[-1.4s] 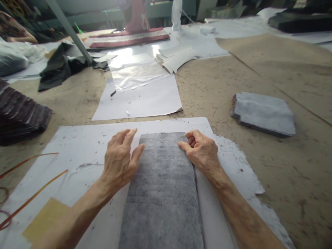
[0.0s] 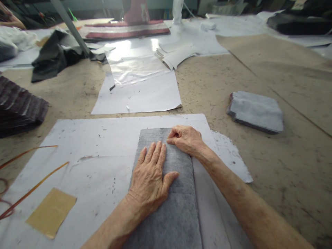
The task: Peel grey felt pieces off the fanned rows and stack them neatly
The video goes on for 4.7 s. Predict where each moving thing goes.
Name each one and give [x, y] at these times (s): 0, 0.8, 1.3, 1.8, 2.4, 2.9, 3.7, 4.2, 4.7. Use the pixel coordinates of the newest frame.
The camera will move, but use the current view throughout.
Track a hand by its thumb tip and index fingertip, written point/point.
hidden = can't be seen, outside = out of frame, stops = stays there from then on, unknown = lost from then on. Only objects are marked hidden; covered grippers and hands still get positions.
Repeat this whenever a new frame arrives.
fanned row of grey felt pieces: [165, 188] [163, 197] [162, 193] [162, 191] [162, 190] [162, 189] [162, 187] [161, 186] [162, 183]
right hand: [169, 140]/[170, 140] [175, 153]/[177, 145] [181, 161]/[192, 169] [181, 161]/[192, 170] [180, 161]/[191, 168] [183, 158]/[192, 169] [184, 160]/[188, 157] [180, 158]/[183, 147] [184, 152]/[192, 161]

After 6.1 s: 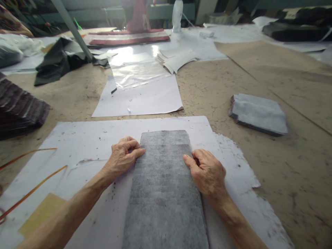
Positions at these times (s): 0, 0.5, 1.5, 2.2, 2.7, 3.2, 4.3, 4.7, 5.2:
fanned row of grey felt pieces: [165, 189] [165, 188] [165, 187] [165, 189] [166, 187] [166, 186] [162, 203] [162, 205] [165, 203]
left hand: [143, 148]/[137, 155] [144, 149]/[145, 139] [144, 150]/[144, 142] [145, 150]/[141, 145] [144, 149]/[136, 155] [144, 150]/[136, 156] outside/[140, 208] outside/[150, 202] [189, 196]/[168, 162]
right hand: [188, 154]/[194, 163] [185, 155]/[186, 139] [187, 157]/[191, 164] [186, 154]/[191, 163] [185, 154]/[191, 163] [187, 155]/[192, 165] [161, 237]/[160, 194] [172, 207]/[169, 183] [170, 152]/[171, 153]

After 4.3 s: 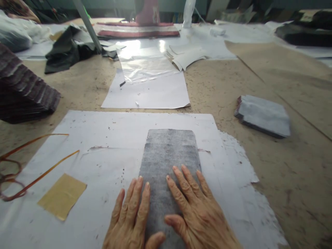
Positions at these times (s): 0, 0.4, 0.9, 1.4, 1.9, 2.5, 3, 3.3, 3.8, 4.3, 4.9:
fanned row of grey felt pieces: [169, 188] [170, 189] [170, 189] [173, 190] [171, 190] [176, 188] [171, 189] [173, 188] [172, 189] [171, 192] [171, 192]
left hand: [157, 227]/[150, 190] [171, 227]/[159, 186] [194, 184]/[175, 153] [195, 201]/[173, 158] [199, 209]/[179, 166] [202, 210]/[177, 162] [221, 235]/[197, 176] [205, 237]/[181, 175] [185, 214]/[164, 168] [203, 243]/[177, 180] outside/[180, 208]
right hand: [167, 216]/[168, 179] [179, 191]/[176, 171] [176, 144]/[178, 146] stops

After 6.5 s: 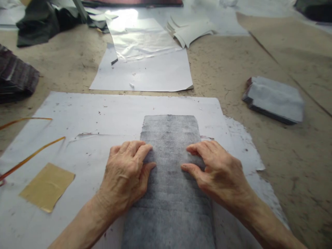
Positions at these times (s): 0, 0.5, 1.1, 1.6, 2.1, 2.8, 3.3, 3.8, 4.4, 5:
fanned row of grey felt pieces: [169, 180] [169, 178] [170, 180] [169, 179] [169, 177] [170, 180] [170, 185] [170, 187] [169, 190] [171, 192]
left hand: [149, 159]/[150, 150] [143, 164]/[131, 177] [143, 165]/[132, 178] [143, 161]/[146, 148] [142, 159]/[127, 172] [142, 160]/[133, 171] [169, 230]/[150, 181] [195, 223]/[172, 174] outside/[180, 205] outside/[182, 192]
right hand: [186, 163]/[189, 154] [200, 168]/[213, 186] [200, 168]/[206, 183] [196, 166]/[197, 153] [201, 167]/[207, 182] [198, 168]/[205, 176] [170, 216]/[174, 181] [172, 154]/[175, 152] stops

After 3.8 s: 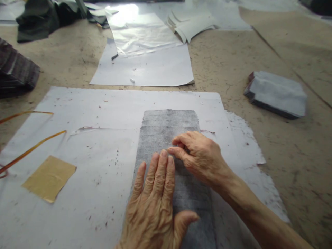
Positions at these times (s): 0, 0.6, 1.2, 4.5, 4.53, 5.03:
left hand: [195, 212]/[173, 166] outside/[180, 196] outside/[182, 182] [156, 220]/[165, 201] [156, 220]/[165, 201] [148, 188]/[139, 186]
right hand: [173, 146]/[175, 145] [174, 144]/[174, 144] [174, 145]/[174, 145] [183, 177]/[181, 163] [183, 178]/[181, 165] [192, 175]/[198, 168]

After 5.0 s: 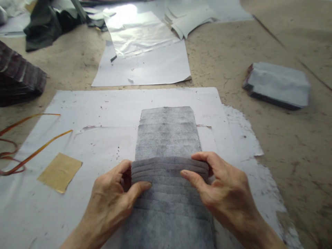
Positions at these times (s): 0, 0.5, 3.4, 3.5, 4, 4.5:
fanned row of grey felt pieces: [168, 138] [168, 138] [168, 138] [168, 138] [169, 164] [170, 161]
bunch of grey felt pieces with red undersides: [169, 201] [168, 198] [69, 173] stops
left hand: [147, 179]/[139, 177] [140, 207]/[143, 208] [130, 172]/[133, 152] [144, 162]/[147, 141] [151, 151]/[143, 151] [147, 146]/[138, 155]
right hand: [188, 166]/[194, 160] [197, 211]/[189, 202] [193, 156]/[191, 145] [190, 151]/[191, 138] [191, 149]/[201, 154] [194, 144]/[208, 153]

